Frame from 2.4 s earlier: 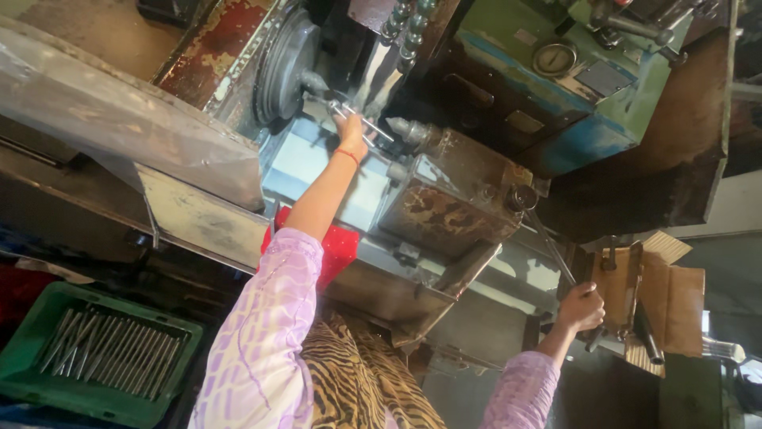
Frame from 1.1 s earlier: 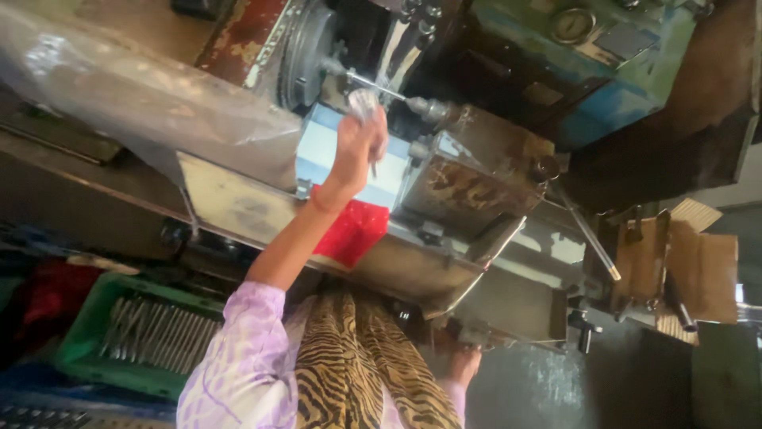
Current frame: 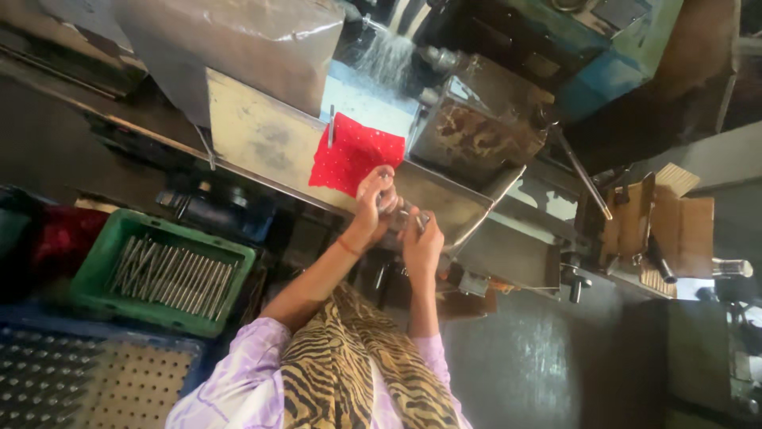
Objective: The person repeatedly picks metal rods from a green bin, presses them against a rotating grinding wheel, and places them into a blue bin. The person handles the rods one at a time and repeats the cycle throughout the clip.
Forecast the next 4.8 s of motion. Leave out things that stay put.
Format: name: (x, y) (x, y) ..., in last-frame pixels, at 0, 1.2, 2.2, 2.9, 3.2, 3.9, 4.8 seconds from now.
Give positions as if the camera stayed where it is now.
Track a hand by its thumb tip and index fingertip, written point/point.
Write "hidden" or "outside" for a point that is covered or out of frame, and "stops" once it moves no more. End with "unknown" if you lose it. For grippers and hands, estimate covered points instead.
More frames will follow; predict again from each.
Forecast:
steel rod: (399, 209) (398, 252) (241, 233) (218, 272) (187, 267) hidden hidden
metal ring clamp with screw: (385, 191) (375, 241) (244, 228) (224, 264) (191, 260) (315, 252) (294, 246)
small steel ring gauge: (419, 220) (421, 257) (471, 168) (457, 183) stops
left hand: (388, 181)/(392, 175) (380, 228)/(384, 221) (265, 221)/(259, 221) (233, 250)/(222, 271) (203, 239)/(203, 263) (169, 308)/(161, 299) (293, 260)/(295, 234)
right hand: (412, 210)/(409, 220) (413, 237)/(404, 246) (468, 147)/(476, 157) (259, 239)/(254, 247) (228, 239)/(226, 237) (338, 261)/(339, 256) (324, 256)/(321, 248)

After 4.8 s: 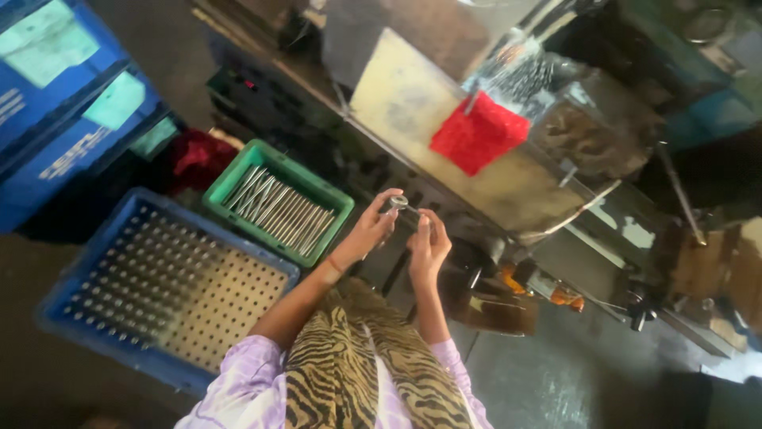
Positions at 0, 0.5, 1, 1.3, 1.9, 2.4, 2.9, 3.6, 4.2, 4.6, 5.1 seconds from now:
steel rod: hidden hidden hidden hidden hidden hidden hidden (508, 43) (503, 48) (505, 65) (504, 59)
steel rod: (383, 217) (405, 238) (437, 228) (467, 237) (485, 237) (411, 244) (339, 189) (500, 82) (497, 77) (503, 75) (511, 58)
metal ring clamp with screw: (398, 204) (419, 236) (447, 221) (477, 232) (492, 232) (434, 226) (350, 185) (499, 57) (488, 51) (500, 39) (494, 39)
long steel machine lever: (681, 197) (681, 197) (681, 197) (681, 197) (681, 197) (681, 197) (681, 197) (667, 194) (658, 206) (666, 200) (666, 198)
left hand: (396, 215)/(399, 194) (421, 249)/(426, 229) (467, 234)/(460, 227) (498, 248)/(491, 239) (514, 246)/(508, 244) (446, 234)/(442, 234) (361, 194)/(356, 180) (526, 47)/(513, 44) (512, 42)/(502, 32) (523, 42)/(521, 34) (524, 49)/(503, 31)
right hand: (423, 219)/(419, 212) (445, 233)/(433, 250) (469, 245)/(468, 243) (500, 260)/(494, 253) (509, 280)/(516, 283) (450, 265)/(457, 279) (479, 230)/(485, 241) (691, 211)/(691, 230) (686, 231)/(670, 249) (701, 228)/(680, 245) (701, 230)/(682, 246)

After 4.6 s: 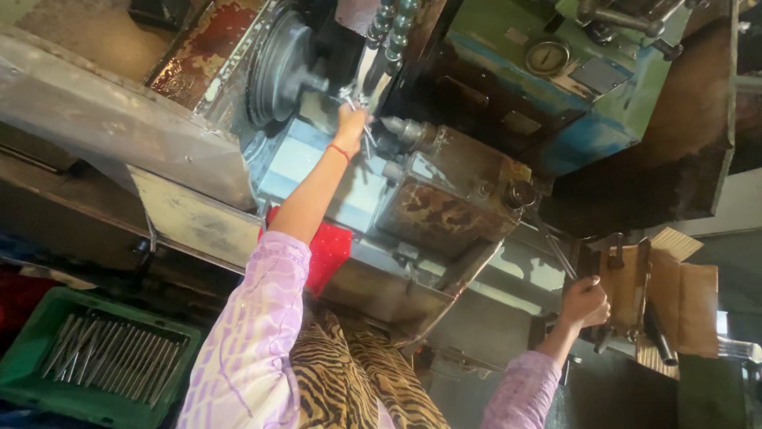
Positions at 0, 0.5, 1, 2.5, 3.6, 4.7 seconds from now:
steel rod: (361, 123) (357, 117) (349, 115) (339, 87) (182, 304) (244, 283)
steel rod: (362, 133) (365, 115) (355, 111) (356, 102) stops
metal ring clamp with screw: (348, 97) (341, 97) (329, 96) (317, 92) stops
metal ring clamp with screw: (344, 94) (334, 97) (323, 99) (318, 62) (155, 298) (225, 276)
small steel ring gauge: (406, 261) (406, 261) (406, 261) (406, 261) (443, 292) (420, 377)
long steel machine lever: (556, 249) (555, 248) (555, 247) (563, 268) stops
left hand: (373, 96)/(370, 86) (375, 104)/(351, 85) (359, 98)/(334, 85) (345, 54)/(334, 57) (153, 275)/(165, 256) (233, 249)/(228, 242)
right hand: (601, 267)/(588, 284) (602, 269)/(589, 285) (605, 268)/(590, 283) (498, 360)/(507, 360) (469, 267)/(462, 261) (439, 349)/(430, 339)

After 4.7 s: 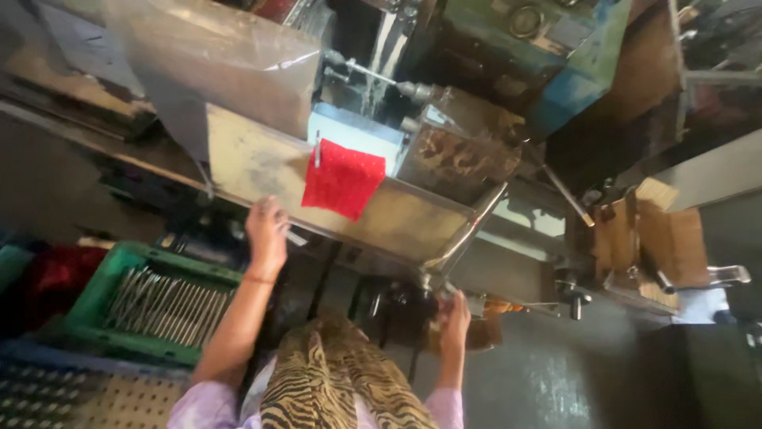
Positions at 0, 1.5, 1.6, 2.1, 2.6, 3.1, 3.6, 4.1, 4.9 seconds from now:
steel rod: (286, 232) (339, 265) (342, 268) (353, 265) (375, 262) (372, 260) (288, 235) (261, 253) (179, 292)
metal ring clamp with screw: (273, 219) (311, 262) (317, 263) (333, 261) (350, 248) (357, 251) (289, 231) (262, 251) (181, 287)
small steel ring gauge: (449, 291) (345, 268) (349, 271) (377, 271) (388, 288) (385, 268) (457, 198) (445, 205) (445, 205)
left hand: (276, 201)/(271, 196) (307, 237)/(302, 234) (320, 244)/(313, 240) (332, 233)/(327, 238) (357, 227)/(350, 233) (366, 233)/(359, 230) (307, 222)/(302, 226) (280, 239)/(273, 260) (199, 267)/(202, 285)
right hand: (460, 287)/(451, 282) (339, 267)/(345, 269) (341, 265)/(345, 269) (377, 268)/(379, 271) (388, 289)/(390, 290) (384, 263)/(384, 270) (450, 190)/(462, 197) (311, 248)/(304, 256) (219, 284)/(221, 272)

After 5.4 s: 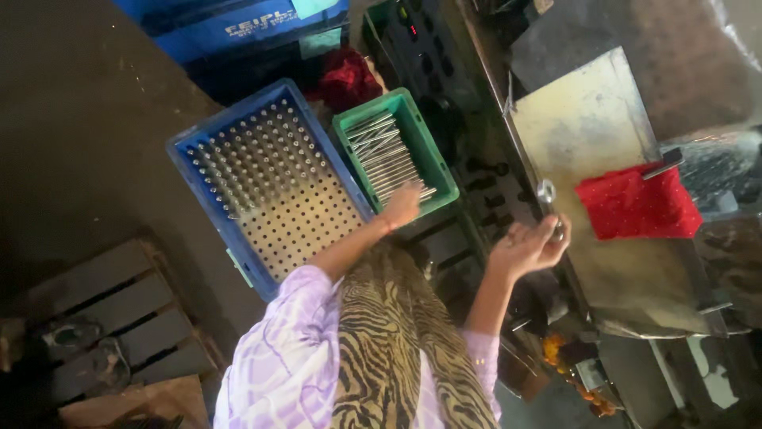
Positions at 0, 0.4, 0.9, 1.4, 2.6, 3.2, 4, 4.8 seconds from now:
steel rod: hidden hidden hidden hidden hidden hidden (710, 120) (688, 141)
steel rod: hidden (316, 159) (337, 154) (497, 231) (484, 247) (546, 257) (666, 152) (658, 155)
metal ring clamp with screw: (547, 191) (530, 253) (509, 235) (532, 224) (532, 245) (565, 261) (695, 121) (692, 124)
left hand: (420, 194)/(425, 182) (325, 160)/(326, 154) (338, 130)/(338, 131) (525, 233)/(537, 217) (546, 264)/(539, 259) (580, 286)/(579, 271) (731, 127)/(723, 124) (723, 121)/(712, 117)
right hand: (551, 219)/(555, 218) (534, 275)/(539, 272) (516, 258)/(522, 254) (545, 257)/(544, 248) (538, 272)/(539, 276) (566, 294)/(561, 289) outside outside/(759, 427)

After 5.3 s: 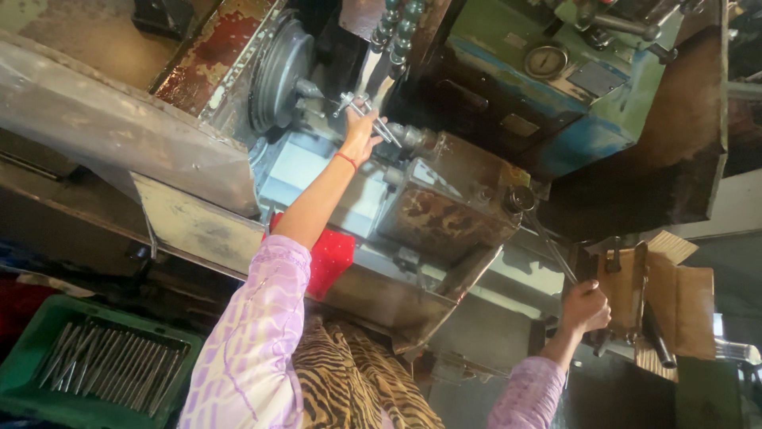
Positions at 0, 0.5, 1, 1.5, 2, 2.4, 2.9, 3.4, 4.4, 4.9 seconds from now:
steel rod: (370, 123) (354, 127) (337, 116) (353, 103) (267, 237) (188, 309) (169, 352) (162, 373) (172, 342) (124, 360)
steel rod: (380, 124) (363, 125) (357, 115) (357, 113) (357, 113) (357, 113) hidden hidden hidden hidden
metal ring clamp with screw: (348, 102) (330, 108) (312, 106) (325, 63) (267, 233) (171, 300) (149, 358) (128, 381) (176, 336) (124, 358)
metal ring clamp with screw: (361, 101) (343, 108) (328, 101) (324, 103) (319, 106) hidden hidden hidden hidden hidden
small steel ring gauge: (428, 287) (428, 287) (428, 287) (428, 287) (428, 287) (409, 256) (140, 398) (142, 425) (408, 267) (385, 296)
long steel machine lever: (552, 248) (552, 248) (549, 252) (559, 265) (559, 265) (559, 265) (559, 265) (559, 265) hidden hidden
left hand: (380, 103)/(366, 92) (361, 103)/(342, 95) (345, 91)/(329, 89) (343, 64)/(344, 80) (261, 219)/(264, 242) (157, 281)/(151, 260) (127, 332)/(131, 328) (100, 354)/(102, 365) (192, 338)/(176, 334) (145, 335)/(150, 360)
right hand: (600, 273)/(587, 288) (600, 274)/(587, 288) (586, 280)/(580, 293) (502, 362)/(497, 354) (487, 318)/(487, 320) (415, 236)/(425, 241) (188, 341)/(195, 338) (202, 351)/(213, 351) (429, 221)/(438, 220) (174, 346)/(176, 358)

